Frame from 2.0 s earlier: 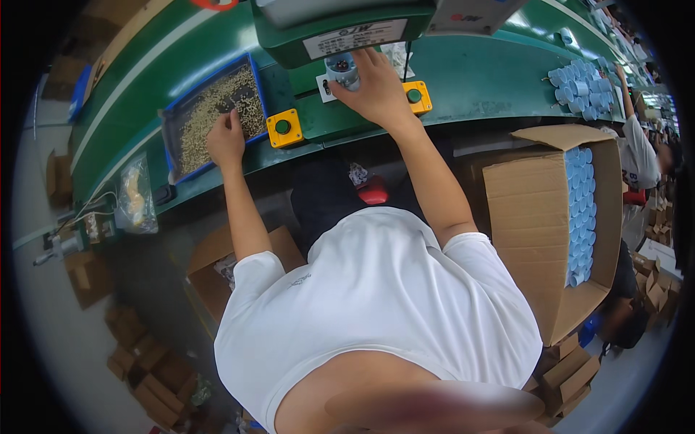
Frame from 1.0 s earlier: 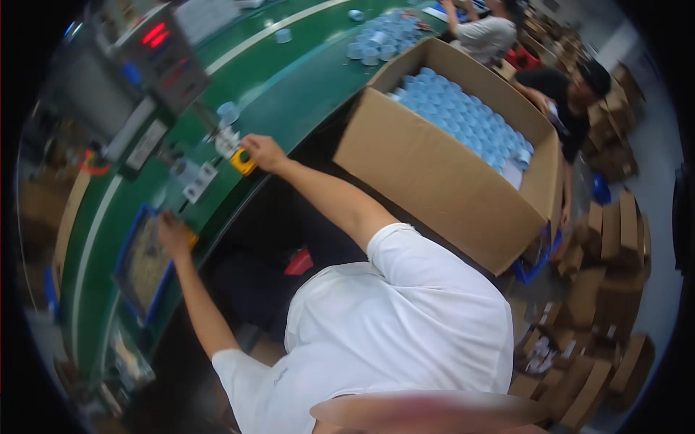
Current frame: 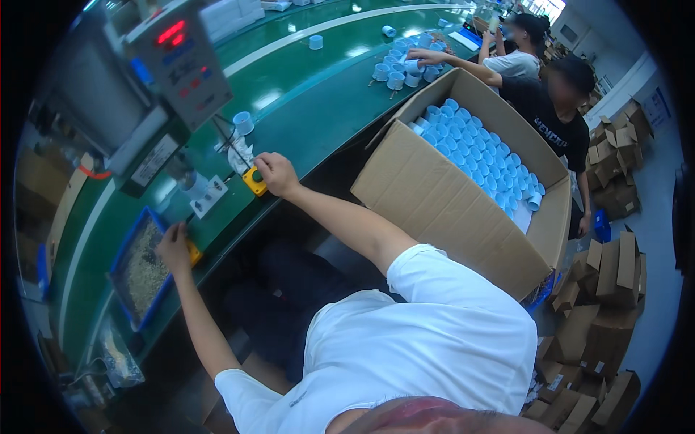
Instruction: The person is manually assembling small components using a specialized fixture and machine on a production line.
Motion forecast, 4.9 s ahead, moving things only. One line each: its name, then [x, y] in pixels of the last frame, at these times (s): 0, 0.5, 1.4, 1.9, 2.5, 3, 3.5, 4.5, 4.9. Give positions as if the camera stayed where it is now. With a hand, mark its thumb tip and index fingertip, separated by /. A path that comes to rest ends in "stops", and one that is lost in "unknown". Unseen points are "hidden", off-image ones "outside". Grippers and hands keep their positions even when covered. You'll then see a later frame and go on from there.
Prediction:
light blue plastic cup housing: [194, 186] [194, 186] [194, 186] [194, 186] [194, 186] [194, 186] [194, 186] [270, 134] [238, 102]
left hand: [180, 224]/[176, 224] [170, 202]/[168, 198] [191, 178]/[186, 178] [185, 247]/[181, 244] [159, 249]/[154, 244] [162, 248]/[161, 244] stops
right hand: [258, 160]/[257, 163] [265, 154]/[262, 159] [261, 161]/[258, 162] [261, 175]/[259, 170] [258, 180]/[257, 169] [256, 181]/[257, 170] [258, 166]/[256, 162] [286, 133]/[297, 121] [255, 127]/[261, 103]

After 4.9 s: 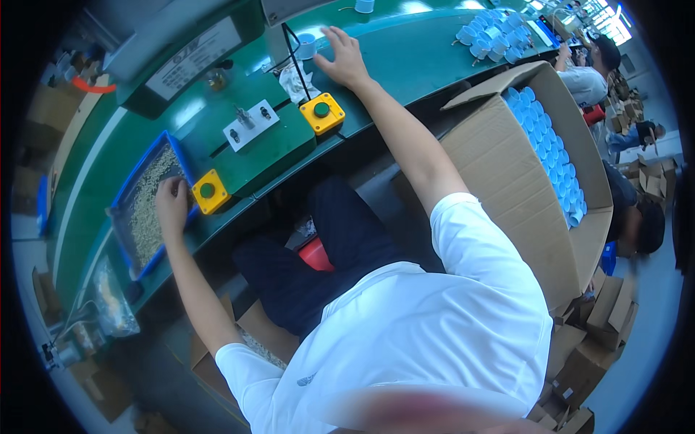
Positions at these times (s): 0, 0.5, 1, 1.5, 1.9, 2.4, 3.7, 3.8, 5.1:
light blue plastic cup housing: [305, 46] [317, 60] [229, 113] stops
left hand: [180, 183]/[178, 181] [183, 180]/[179, 178] [182, 182]/[180, 180] [185, 182]/[182, 178] [184, 184]/[182, 180] [208, 195]/[207, 192] [179, 188]/[176, 185] stops
right hand: [314, 56]/[326, 31] [310, 59]/[325, 43] [223, 131]/[229, 86] [232, 123]/[237, 81] [314, 112]/[310, 107] [320, 108]/[320, 101] [323, 95]/[317, 94] stops

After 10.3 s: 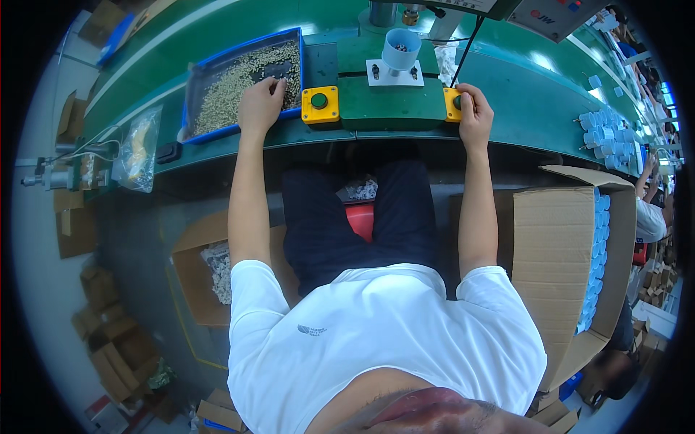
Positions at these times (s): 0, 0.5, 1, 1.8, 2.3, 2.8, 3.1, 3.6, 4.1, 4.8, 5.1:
light blue plastic cup housing: [401, 50] [401, 50] [401, 50] [515, 85] [499, 89] [507, 91] [408, 45] [407, 43] [400, 47] stops
left hand: [284, 81]/[278, 87] [273, 81]/[270, 80] [272, 80]/[270, 77] [279, 83]/[279, 79] [280, 82]/[278, 79] [278, 85]/[276, 83] [284, 82]/[283, 81] [285, 82]/[283, 81] [301, 68]/[296, 63] [392, 46]/[380, 42] [396, 43]/[386, 39]
right hand: [464, 93]/[459, 88] [460, 94]/[455, 89] [456, 93]/[454, 88] [495, 76]/[523, 78] [483, 89]/[504, 81] [484, 80]/[510, 77] [381, 60]/[412, 29] [381, 59]/[414, 31] [383, 70]/[408, 45] [401, 72]/[420, 51] [405, 72]/[422, 51]

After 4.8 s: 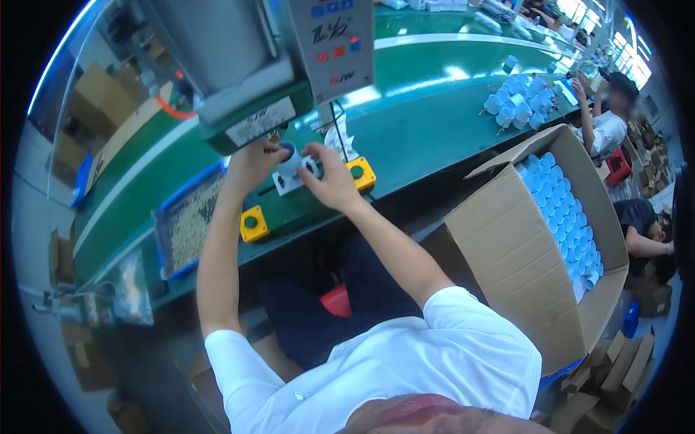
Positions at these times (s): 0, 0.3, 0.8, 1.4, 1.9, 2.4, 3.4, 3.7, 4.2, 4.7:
light blue plastic cup housing: [287, 159] [287, 159] [287, 159] [287, 159] [287, 159] [287, 159] [290, 155] [396, 132] [386, 96] [375, 61]
left hand: [285, 155]/[278, 154] [287, 151]/[281, 149] [257, 182]/[255, 175] [258, 214]/[252, 214] [231, 205]/[213, 197] [236, 213]/[221, 205] [234, 219]/[219, 208] [232, 217]/[218, 206] [231, 221]/[217, 211] [223, 222]/[212, 210]
right hand: [301, 172]/[309, 146] [304, 171]/[311, 145] [329, 173]/[331, 159] [359, 172]/[360, 163] [366, 183]/[370, 161] [369, 187]/[372, 165] [295, 173]/[304, 141] [390, 143]/[406, 131] [378, 138]/[392, 123] [472, 116]/[489, 112]

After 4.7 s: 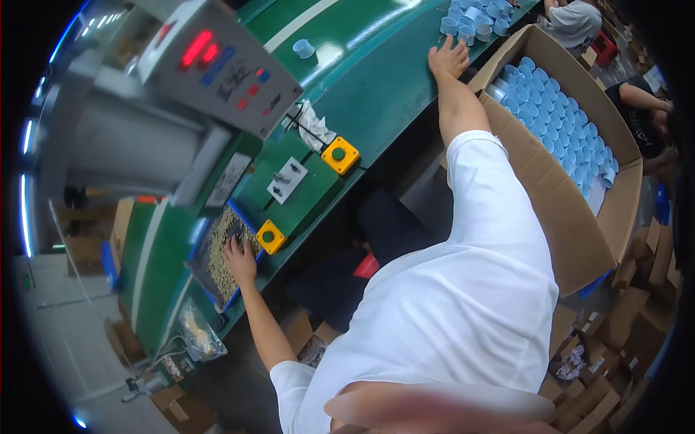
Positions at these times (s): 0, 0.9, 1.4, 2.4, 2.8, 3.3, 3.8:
light blue plastic cup housing: hidden [395, 41] [337, 122] stops
light blue plastic cup housing: hidden [415, 39] [356, 99] stops
light blue plastic cup housing: hidden [440, 49] [365, 78] stops
pair of light blue plastic cup housings: hidden hidden hidden hidden [470, 33] [415, 50] [382, 85]
left hand: [246, 242]/[232, 237] [244, 248]/[233, 243] [244, 244]/[233, 240] [252, 281]/[241, 277] [243, 247]/[233, 244] [243, 241]/[234, 237] [242, 233]/[233, 229]
right hand: [431, 45]/[446, 35] [399, 51]/[403, 45] [375, 76]/[375, 58] [458, 30]/[471, 25] [460, 30]/[471, 25] [399, 58]/[406, 49] [380, 113]/[383, 93]

